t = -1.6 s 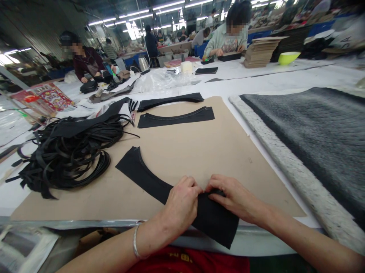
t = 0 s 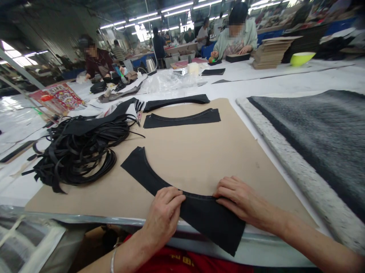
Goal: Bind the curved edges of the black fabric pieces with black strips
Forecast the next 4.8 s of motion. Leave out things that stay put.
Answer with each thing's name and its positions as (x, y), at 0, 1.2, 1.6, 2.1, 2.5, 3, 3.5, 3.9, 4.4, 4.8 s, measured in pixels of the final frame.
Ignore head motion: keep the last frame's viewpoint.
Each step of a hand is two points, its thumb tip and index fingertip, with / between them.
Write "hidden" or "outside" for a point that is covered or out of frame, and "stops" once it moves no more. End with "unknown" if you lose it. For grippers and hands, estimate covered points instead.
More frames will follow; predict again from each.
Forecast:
left hand: (179, 201)/(188, 196) (206, 204)/(215, 199) (208, 202)/(221, 199) (212, 201)/(223, 199) (216, 207)/(225, 200) (220, 208)/(227, 194) (222, 212)/(229, 197) (220, 213)/(229, 198) (222, 211)/(232, 195) (224, 211)/(233, 197)
right hand: (219, 199)/(217, 202) (219, 202)/(220, 201) (227, 199)/(224, 200) (234, 199)/(229, 198) (234, 197)/(231, 201) (240, 198)/(232, 201) (250, 198)/(236, 200) (252, 207)/(231, 199) (260, 214)/(241, 200) (264, 222)/(243, 203)

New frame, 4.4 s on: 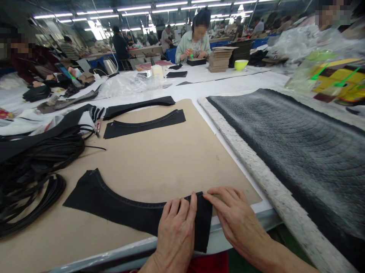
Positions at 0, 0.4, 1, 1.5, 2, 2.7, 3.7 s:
curved black fabric piece: (137, 216) (137, 215) (138, 215) (139, 215) (140, 216) (140, 216) (156, 214)
left hand: (188, 213)/(195, 194) (189, 212)/(196, 196) (188, 206)/(201, 191) (190, 209)/(202, 192) (191, 205)/(203, 192) (185, 195)/(199, 189) (164, 226)/(174, 205)
right hand: (217, 206)/(202, 197) (221, 212)/(204, 199) (218, 210)/(205, 198) (218, 211)/(206, 199) (219, 212)/(207, 199) (222, 216)/(208, 202) (214, 210)/(193, 198)

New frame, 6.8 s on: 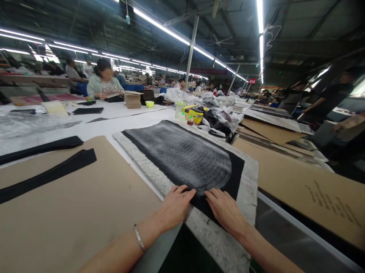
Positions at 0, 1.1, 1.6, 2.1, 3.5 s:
curved black fabric piece: (233, 184) hidden hidden (192, 199) hidden
left hand: (186, 201)/(198, 191) (204, 201)/(215, 199) (214, 208)/(217, 202) (164, 194)/(159, 180) unknown

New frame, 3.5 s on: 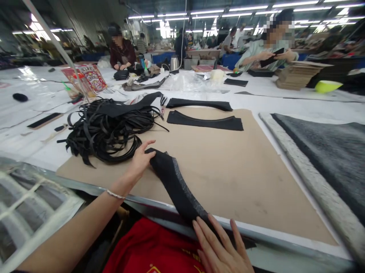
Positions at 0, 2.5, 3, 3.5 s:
curved black fabric piece: (184, 199) (173, 174) stops
left hand: (157, 153)/(155, 142) (142, 134)/(135, 137) (145, 126)/(142, 125) (122, 128)/(127, 128)

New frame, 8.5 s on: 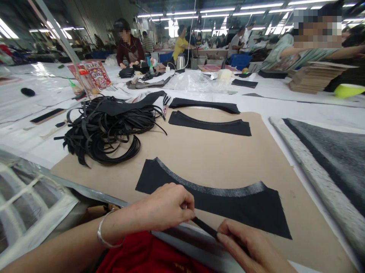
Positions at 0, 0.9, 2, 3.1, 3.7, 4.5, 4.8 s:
thin black strip: (205, 227) (207, 193) (207, 193) (207, 191) (206, 191) stops
left hand: (191, 213)/(193, 219) (194, 185)/(197, 187) (196, 186)/(197, 188) (196, 185)/(200, 181) (204, 200)/(221, 196) (206, 201)/(229, 195) (207, 201)/(230, 195)

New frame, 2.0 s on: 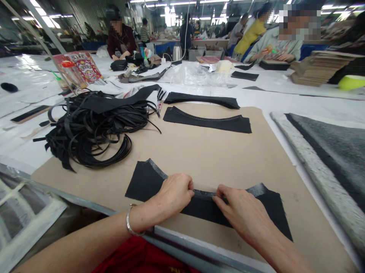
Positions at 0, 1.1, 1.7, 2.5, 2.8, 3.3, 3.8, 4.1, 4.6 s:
thin black strip: (202, 199) (203, 197) (201, 197) (199, 196) (199, 196) (197, 196) (196, 196) (196, 196) (203, 200)
left hand: (190, 192)/(192, 195) (191, 191)/(195, 187) (199, 207)/(218, 202) (202, 209)/(227, 202) (203, 208)/(228, 202) (201, 210)/(227, 202) (204, 209)/(227, 202) (208, 210)/(227, 201) (201, 219)/(208, 204)
right hand: (219, 196)/(221, 205) (220, 198)/(226, 199) (252, 199)/(256, 205) (250, 197)/(251, 202) (249, 197)/(255, 196) (269, 193)/(266, 195) (265, 192)/(266, 192) (263, 191)/(265, 195) (218, 201)/(213, 200)

